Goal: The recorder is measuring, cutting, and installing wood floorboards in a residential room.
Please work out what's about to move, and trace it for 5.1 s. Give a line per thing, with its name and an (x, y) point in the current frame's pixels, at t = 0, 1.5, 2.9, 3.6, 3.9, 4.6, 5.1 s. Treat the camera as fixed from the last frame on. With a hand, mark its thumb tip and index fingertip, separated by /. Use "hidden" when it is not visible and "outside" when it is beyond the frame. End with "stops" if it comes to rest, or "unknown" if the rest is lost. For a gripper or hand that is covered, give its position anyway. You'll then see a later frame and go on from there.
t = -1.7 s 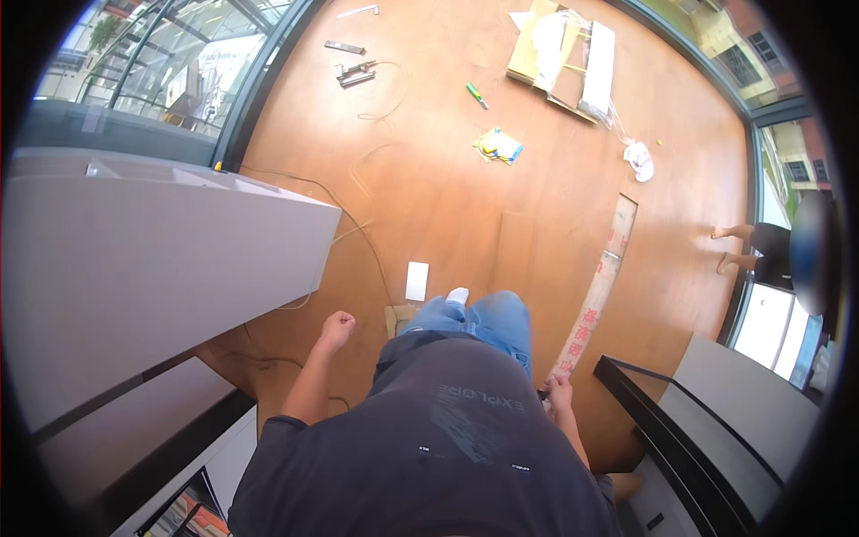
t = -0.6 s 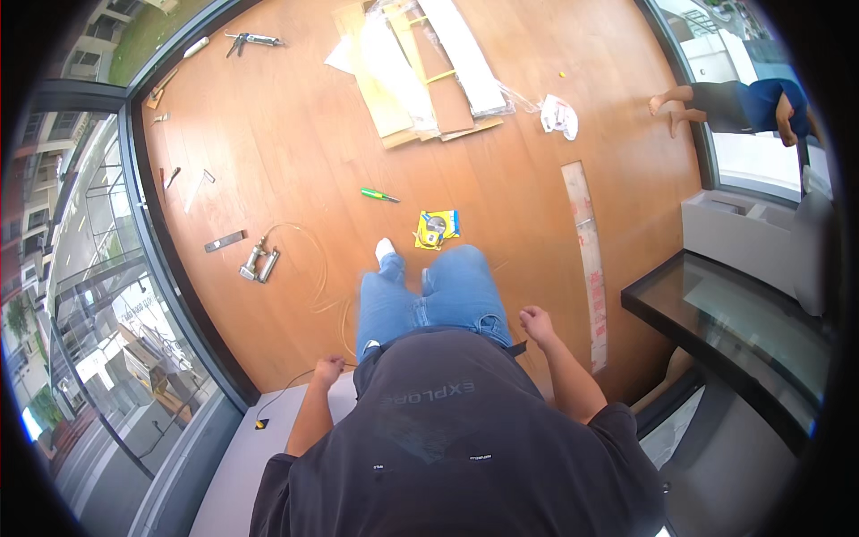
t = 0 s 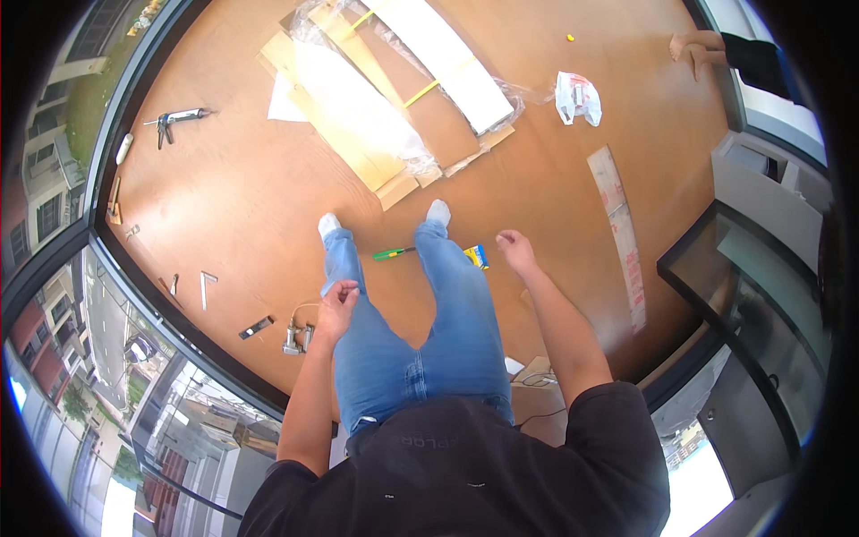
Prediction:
matte brown floorboard: (400, 83) (400, 83) (348, 101) (351, 116) (354, 102) stops
pair of oak-grain floorboards: (362, 59) (362, 59) (362, 59) (411, 100) (415, 99) (404, 104) (405, 113)
left hand: (355, 291)/(352, 286) (380, 236)/(378, 234) (369, 146)/(366, 153) (344, 146)/(334, 153) (390, 132)/(380, 124) (400, 127)/(395, 129) (391, 135)/(390, 134)
right hand: (498, 236)/(500, 234) (451, 124)/(459, 112) (414, 170)/(423, 176) (441, 147)/(443, 154) (445, 146)/(445, 154) (418, 153)/(411, 163) (472, 127)/(463, 129)

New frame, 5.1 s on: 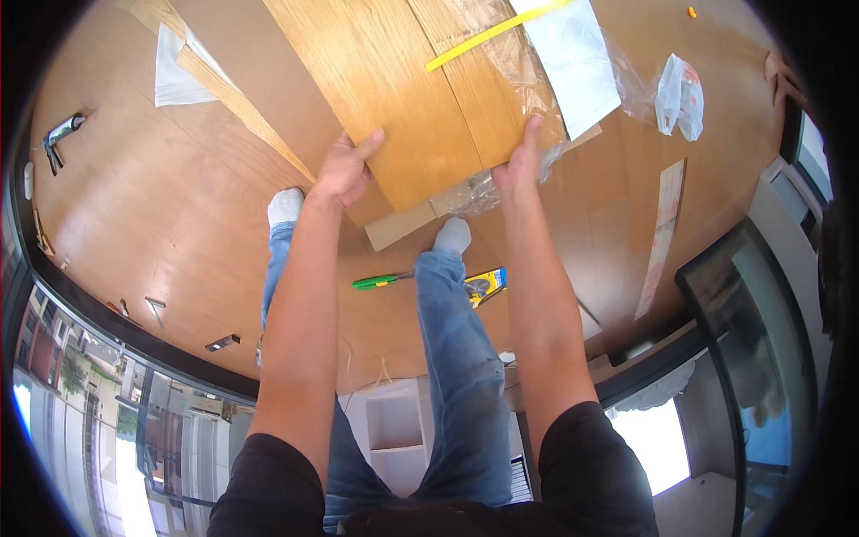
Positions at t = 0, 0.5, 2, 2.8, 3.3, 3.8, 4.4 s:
pair of oak-grain floorboards: (409, 74) (423, 83) hidden outside (558, 502) (622, 462) (643, 411)
left hand: (379, 129)/(376, 118) (382, 130)/(382, 116) (430, 339)/(435, 296) outside (575, 513)/(571, 506) (660, 479)/(665, 470) (698, 407)/(689, 395)
right hand: (538, 119)/(512, 111) (551, 113)/(536, 110) (447, 465)/(404, 500) (512, 528)/(501, 506) (537, 526)/(538, 510) (619, 482)/(623, 470) (646, 425)/(647, 417)

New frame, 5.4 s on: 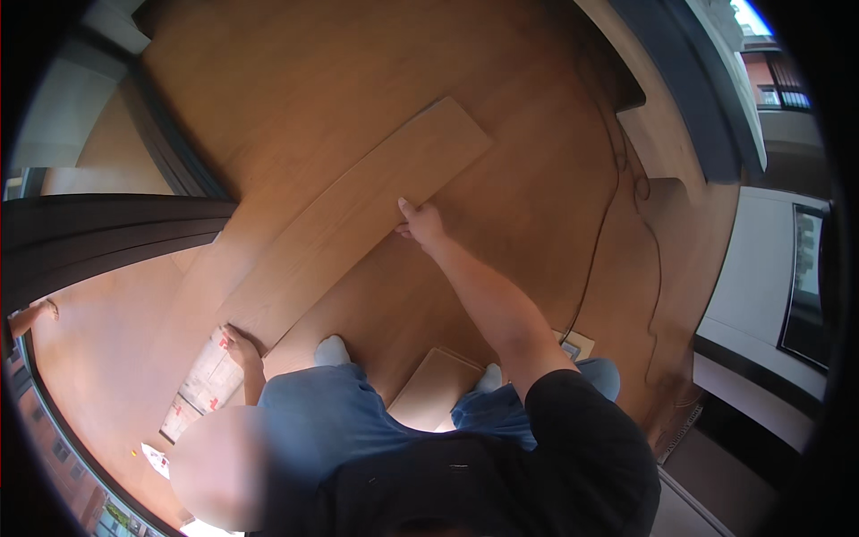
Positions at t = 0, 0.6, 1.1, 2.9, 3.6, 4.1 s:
pair of oak-grain floorboards: (352, 222) (349, 219) (339, 233) (357, 206) (801, 379) (788, 335)
left hand: (225, 324)/(233, 328) (234, 320)/(236, 325) (249, 344)/(241, 325) (182, 354)/(190, 353) unknown

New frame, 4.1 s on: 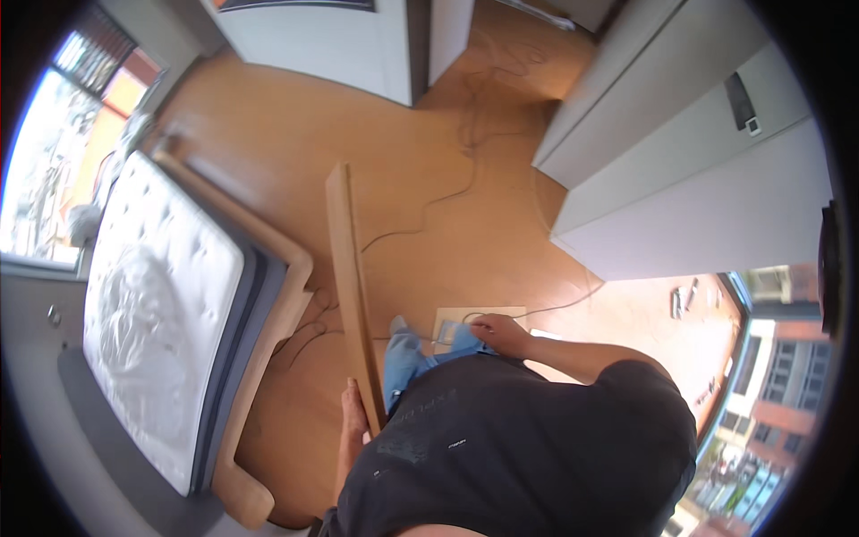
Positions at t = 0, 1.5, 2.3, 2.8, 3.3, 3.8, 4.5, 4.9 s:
pair of oak-grain floorboards: (353, 295) outside outside (634, 11) (669, 43) (698, 73) (701, 83) (693, 100)
left hand: (347, 380)/(369, 390) outside outside (646, 17)/(639, 17) (668, 41)/(665, 44) (676, 51)/(671, 54) (692, 74)/(684, 72) (687, 92)/(680, 91)
right hand: (473, 333)/(473, 330) (568, 54)/(562, 62) (603, 5)/(600, 7) (653, 12)/(649, 18) (678, 44)/(674, 46) (705, 74)/(702, 77) (690, 90)/(687, 93) (692, 104)/(690, 106)

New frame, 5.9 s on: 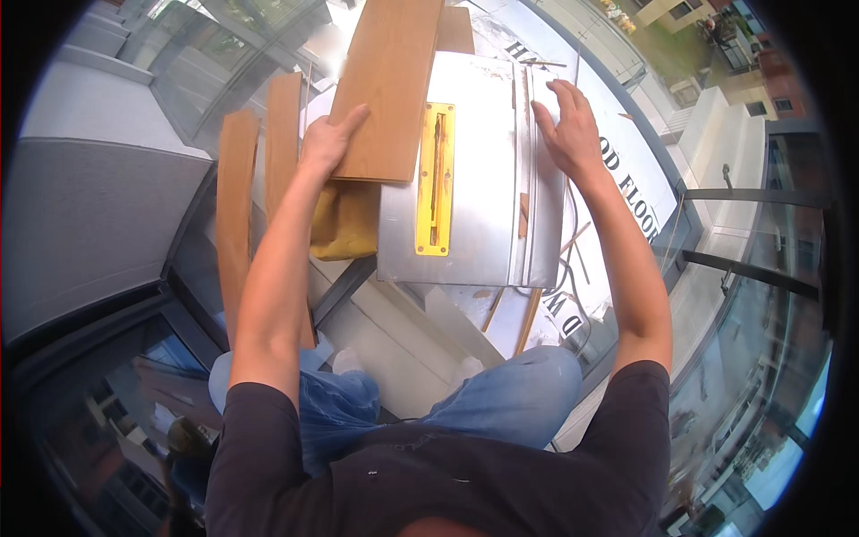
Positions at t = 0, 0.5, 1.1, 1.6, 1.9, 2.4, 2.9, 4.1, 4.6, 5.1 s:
pair of oak-grain floorboards: (389, 74) (386, 55) (387, 55) (386, 62) (377, 62) (376, 73) (377, 74) (372, 67) stops
left hand: (365, 111)/(346, 126) (364, 99)/(345, 119) (371, 74)/(352, 90) (377, 69)/(347, 89) (361, 69)/(345, 89) (366, 74)/(350, 93) (368, 75)/(349, 97) (357, 80)/(342, 99) (355, 85)/(340, 102) (351, 85)/(333, 104)
right hand: (537, 106)/(552, 84) (477, 64)/(482, 80) (544, 138)/(569, 131) (546, 140)/(562, 142) (540, 140)/(556, 141) (545, 136)/(558, 139) (545, 137)/(559, 140) (547, 142)/(553, 140) (542, 139)/(542, 140) (545, 138)/(551, 136)

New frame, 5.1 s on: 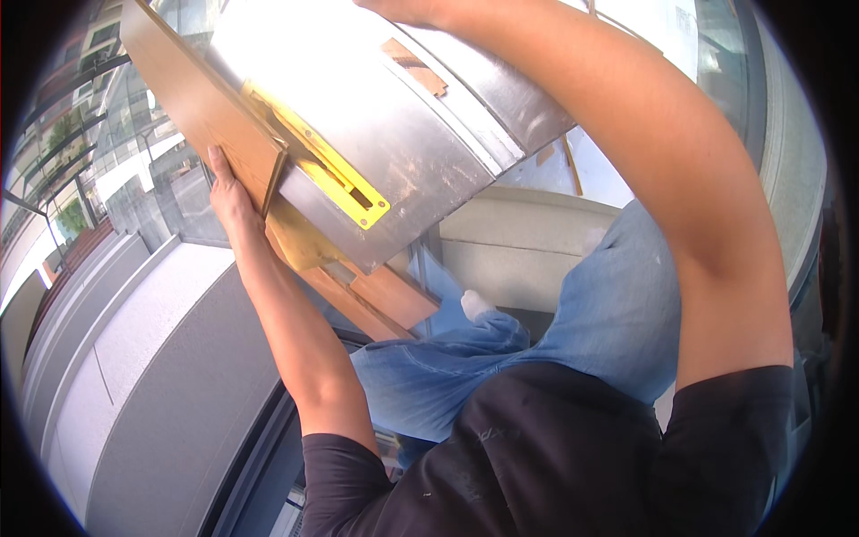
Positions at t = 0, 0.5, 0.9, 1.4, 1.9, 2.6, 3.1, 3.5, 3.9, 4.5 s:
pair of oak-grain floorboards: (211, 105) (213, 102) (216, 106) (220, 110) (222, 115) (226, 122) (229, 126) (232, 130) (233, 134) (237, 138)
left hand: (211, 149)/(239, 152) (215, 151)/(245, 154) (220, 157)/(248, 157) (224, 165)/(253, 164) (227, 169)/(255, 167) (235, 179)/(254, 172) (238, 186)/(261, 176) (246, 188)/(270, 182) (251, 195)/(275, 187) (258, 204)/(281, 195)

